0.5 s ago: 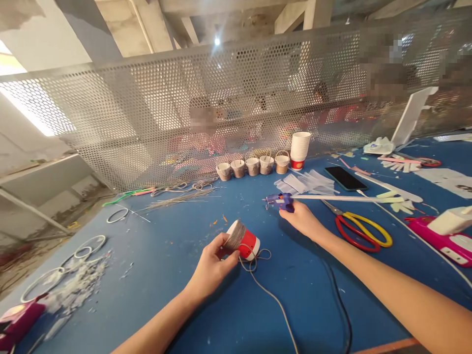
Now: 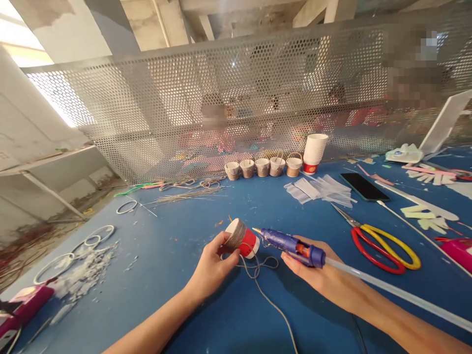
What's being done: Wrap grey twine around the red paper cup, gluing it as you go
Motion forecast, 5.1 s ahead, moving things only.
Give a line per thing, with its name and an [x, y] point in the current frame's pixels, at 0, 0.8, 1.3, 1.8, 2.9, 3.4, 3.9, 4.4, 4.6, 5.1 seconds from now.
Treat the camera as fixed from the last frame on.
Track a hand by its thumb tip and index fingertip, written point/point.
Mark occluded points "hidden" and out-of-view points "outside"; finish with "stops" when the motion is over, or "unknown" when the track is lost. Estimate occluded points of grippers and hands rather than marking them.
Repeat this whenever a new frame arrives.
blue hot glue gun: [292, 247] [277, 268] [279, 270] [282, 265] [288, 257] [289, 257] [284, 271] [295, 239] [299, 223] [298, 231]
grey twine: [258, 281] [258, 284] [258, 284] [258, 283] [260, 288] [259, 286] [260, 287] [259, 285] [258, 284] [260, 291]
left hand: [241, 250]/[241, 248] [241, 252]/[242, 251] [241, 252]/[243, 251] [238, 255]/[242, 253] [239, 260]/[241, 254] [239, 261]/[242, 254] [241, 258]/[242, 255] [240, 258]/[237, 252] [241, 252]/[237, 250] [245, 252]/[240, 251]
right hand: [286, 255]/[291, 263] [273, 274]/[286, 284] [276, 274]/[284, 282] [276, 270]/[288, 281] [280, 261]/[291, 277] [280, 263]/[294, 279] [276, 275]/[289, 288] [285, 243]/[302, 263] [289, 225]/[290, 240] [306, 248]/[325, 261]

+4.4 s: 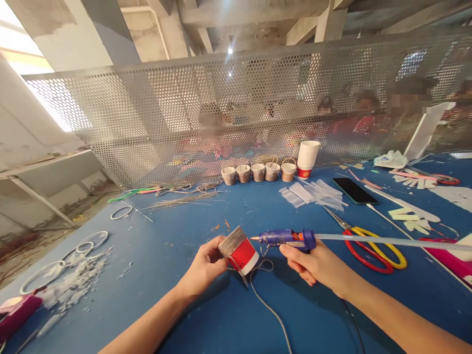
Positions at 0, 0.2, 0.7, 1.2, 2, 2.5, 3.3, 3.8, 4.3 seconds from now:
red paper cup partly wrapped in twine: [239, 251] [239, 248] [240, 248] [237, 246] [241, 258] [244, 264] [251, 252] [250, 258] [248, 262]
blue hot glue gun: [288, 240] [292, 226] [292, 234] stops
grey twine: [254, 288] [253, 287] [256, 293] [262, 300] [267, 308] [269, 308] [266, 304] [267, 307] [270, 310]
left hand: [236, 261]/[234, 256] [237, 255]/[233, 254] [241, 255]/[236, 254] [237, 258]/[234, 266] [240, 266]/[238, 273] [235, 263]/[235, 273] [244, 263]/[251, 265] [246, 270]/[247, 273] [245, 272]/[244, 277]
right hand: [280, 245]/[296, 265] [284, 228]/[285, 243] [300, 250]/[319, 263] [247, 261]/[251, 265] [258, 261]/[256, 268] [260, 259]/[257, 266] [266, 258]/[262, 263] [265, 259]/[261, 263] [261, 262]/[262, 269]

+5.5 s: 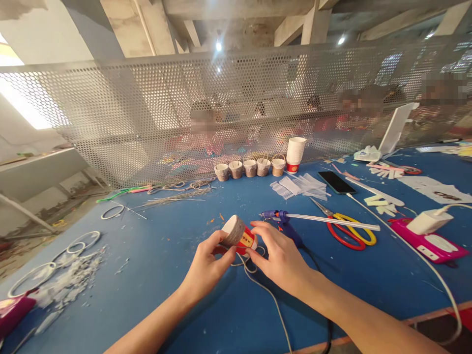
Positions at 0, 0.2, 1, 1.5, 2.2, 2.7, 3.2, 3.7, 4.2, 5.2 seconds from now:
blue hot glue gun: [282, 219] [282, 219] [279, 218] [274, 243] [270, 255] [272, 254] [277, 249] [276, 249] [278, 245] [280, 238]
right hand: [251, 248]/[248, 238] [252, 247]/[251, 255] [275, 228]/[276, 224] [267, 249]/[273, 258] [264, 260]/[273, 269] [265, 259]/[274, 268] [268, 254]/[279, 265] [268, 256]/[279, 267] [270, 250]/[278, 263] [273, 244]/[291, 263]

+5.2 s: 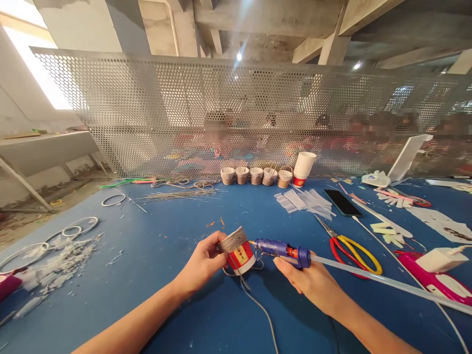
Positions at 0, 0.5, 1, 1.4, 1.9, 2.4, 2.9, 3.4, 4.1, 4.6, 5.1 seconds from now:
red paper cup partly wrapped in twine: [237, 251] [237, 250] [238, 246] [234, 241] [233, 239] [233, 242] [239, 254] [242, 265] [243, 268] stops
blue hot glue gun: [283, 253] [281, 253] [273, 268] [290, 228] [292, 238] stops
grey twine: [247, 292] [247, 292] [247, 290] [245, 285] [246, 289] [251, 295] [261, 301] [268, 308] stops
left hand: [231, 255]/[228, 252] [232, 256]/[227, 254] [234, 255]/[232, 252] [229, 248]/[230, 247] [229, 249]/[230, 245] [226, 257]/[227, 252] [235, 261]/[238, 258] [236, 265]/[241, 260] [238, 264]/[232, 268] [232, 263]/[229, 269] [230, 261]/[226, 272]
right hand: [276, 258]/[292, 281] [273, 260]/[290, 284] [268, 273]/[278, 289] [283, 230]/[280, 243] [296, 267]/[309, 279] [244, 264]/[249, 248] [248, 261]/[245, 265] [251, 258]/[252, 266] [251, 259]/[251, 266] [252, 259]/[252, 266] [251, 261]/[255, 263]

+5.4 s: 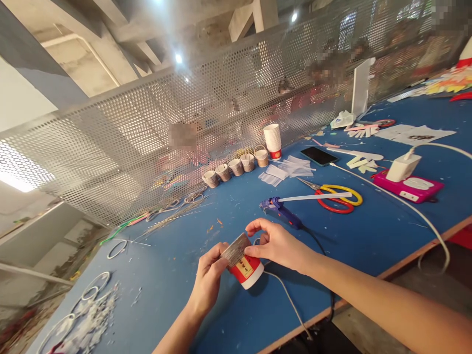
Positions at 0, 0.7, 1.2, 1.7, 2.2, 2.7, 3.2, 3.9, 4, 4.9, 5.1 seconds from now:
red paper cup partly wrapped in twine: [243, 261] [253, 254] [242, 241] [242, 245] [242, 247] [231, 235] [232, 232] [242, 223] stops
blue hot glue gun: [280, 208] [280, 208] [280, 208] [280, 208] [280, 208] [280, 208] [278, 206] [283, 217] [283, 220] [280, 228] [281, 227]
grey twine: [276, 276] [279, 276] [273, 271] [284, 285] [286, 288] [256, 261] [264, 269] stops
left hand: [228, 256]/[225, 271] [243, 262]/[248, 255] [245, 255]/[245, 253] [240, 256]/[242, 260] [241, 258]/[240, 263] [228, 245]/[227, 250] [231, 243]/[230, 244] [245, 231]/[244, 232] [245, 232]/[244, 232] [248, 233]/[247, 237] [247, 233]/[248, 235]
right hand: [245, 252]/[246, 236] [251, 240]/[249, 235] [253, 243]/[251, 250] [251, 246]/[251, 253] [251, 247]/[252, 254] [269, 279]/[262, 273] [279, 218]/[283, 216] [278, 225]/[288, 233] [278, 228]/[290, 237] [274, 236]/[289, 243] [274, 234]/[289, 241]

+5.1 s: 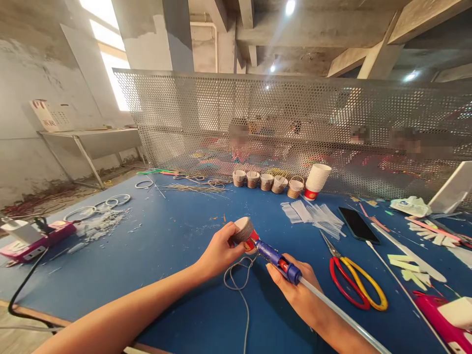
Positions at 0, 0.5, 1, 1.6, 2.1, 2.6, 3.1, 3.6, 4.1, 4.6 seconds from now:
red paper cup partly wrapped in twine: [246, 234] [246, 238] [245, 240] [244, 242] [246, 243] [245, 245] [244, 239] [247, 245] [243, 253] [243, 259]
blue hot glue gun: [279, 262] [281, 261] [281, 263] [286, 257] [277, 268] [288, 252] [287, 240] stops
grey twine: [238, 282] [238, 283] [238, 283] [238, 284] [238, 283] [238, 283] [239, 283] [242, 288] [242, 292] [244, 294]
left hand: [245, 243]/[244, 246] [242, 246]/[245, 245] [241, 246]/[244, 244] [238, 248]/[242, 243] [244, 251]/[246, 246] [239, 249]/[241, 247] [241, 244]/[239, 245] [245, 252]/[240, 256] [239, 259]/[236, 261] [240, 258]/[231, 262]
right hand: [269, 264]/[278, 280] [273, 264]/[275, 277] [273, 264]/[275, 280] [275, 260]/[289, 285] [270, 270]/[274, 287] [279, 253]/[290, 280] [282, 241]/[287, 248] [262, 261]/[259, 264] [256, 253]/[254, 260] [256, 251]/[255, 263]

